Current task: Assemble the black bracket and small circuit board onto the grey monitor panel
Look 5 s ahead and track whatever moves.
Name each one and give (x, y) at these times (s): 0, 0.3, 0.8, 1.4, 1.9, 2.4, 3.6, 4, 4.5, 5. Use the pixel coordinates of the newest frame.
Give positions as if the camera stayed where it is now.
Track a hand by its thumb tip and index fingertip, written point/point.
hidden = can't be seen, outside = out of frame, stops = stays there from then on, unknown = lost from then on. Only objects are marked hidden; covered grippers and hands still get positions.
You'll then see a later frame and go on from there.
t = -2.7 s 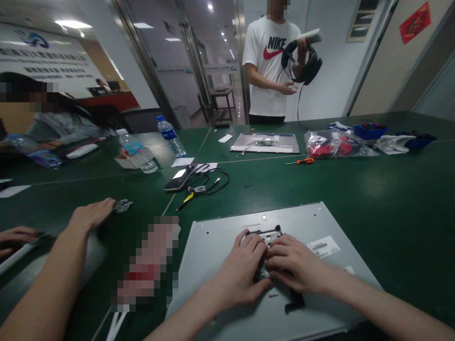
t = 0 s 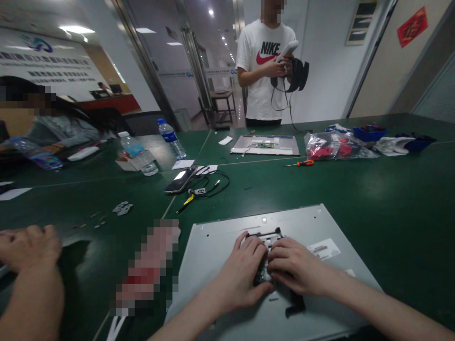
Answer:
right hand: (272, 277)/(269, 278) (272, 280)/(268, 278) (272, 278)/(269, 277) (272, 276)/(269, 277) (272, 280)/(268, 277) (273, 283)/(270, 277) (276, 280)/(272, 276) (274, 272)/(271, 271) (276, 279)/(266, 263) (274, 283)/(270, 265)

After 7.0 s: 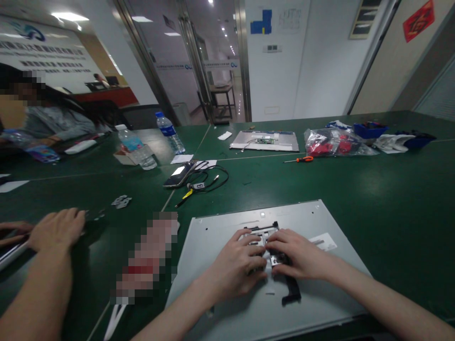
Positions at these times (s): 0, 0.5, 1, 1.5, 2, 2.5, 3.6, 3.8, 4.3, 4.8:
left hand: (269, 273)/(268, 271) (269, 275)/(271, 263) (270, 276)/(270, 262) (269, 275)/(273, 260) (270, 274)/(272, 257) (269, 276)/(270, 260) (268, 273)/(269, 264) (268, 274)/(269, 263) stops
right hand: (273, 272)/(264, 253) (273, 273)/(263, 252) (274, 272)/(265, 252) (273, 271)/(266, 260) (273, 274)/(265, 259) (269, 273)/(264, 267) (269, 272)/(267, 267) stops

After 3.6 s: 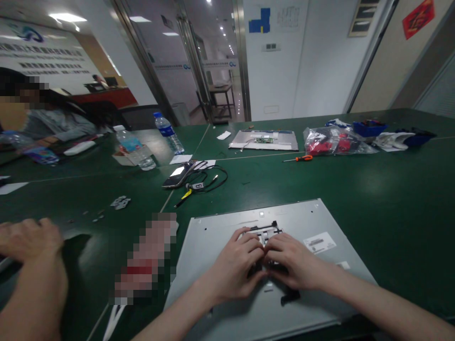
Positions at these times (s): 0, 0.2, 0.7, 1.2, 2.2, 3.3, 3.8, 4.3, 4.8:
left hand: (267, 274)/(267, 264) (267, 274)/(268, 263) (265, 275)/(269, 262) (266, 275)/(269, 261) (268, 276)/(274, 254) (268, 279)/(271, 252) (267, 279)/(270, 253) stops

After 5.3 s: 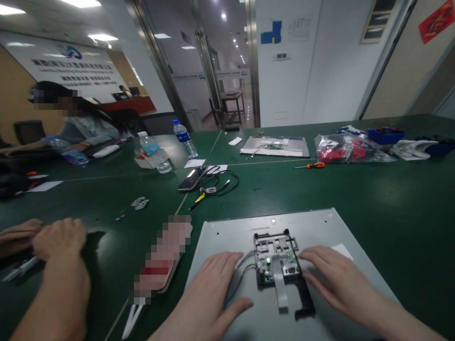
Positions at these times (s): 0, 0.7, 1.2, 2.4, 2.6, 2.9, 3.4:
grey monitor panel: (284, 275) (291, 273) (330, 273) (406, 263) (414, 256) (422, 246) (432, 235)
left hand: (248, 299)/(248, 261) (225, 323)/(221, 274) (252, 338)/(249, 284) (293, 327)/(289, 285) stops
right hand: (308, 274)/(297, 260) (337, 284)/(331, 251) (376, 265)/(369, 252) (337, 256)/(341, 250) (360, 251)/(373, 261) unknown

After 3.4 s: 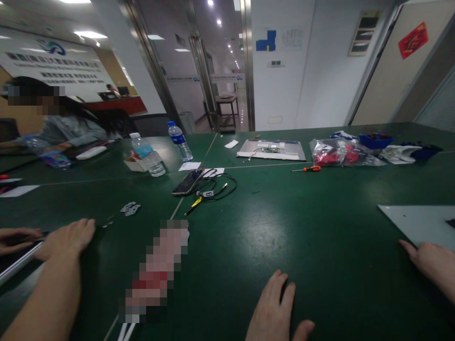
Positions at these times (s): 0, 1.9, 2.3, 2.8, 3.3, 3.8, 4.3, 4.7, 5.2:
grey monitor panel: (430, 232) hidden (342, 269) (317, 274) (294, 275) stops
black bracket with small circuit board: (416, 234) (416, 234) (416, 234) (416, 234) (416, 234) (298, 259) (297, 260) stops
left hand: (308, 330)/(298, 285) (313, 333)/(297, 287) (304, 319)/(287, 263) (277, 323)/(259, 267) (241, 302)/(234, 262) (284, 283)/(291, 261) (285, 264)/(292, 259) (285, 263)/(291, 258) (284, 261)/(290, 256)

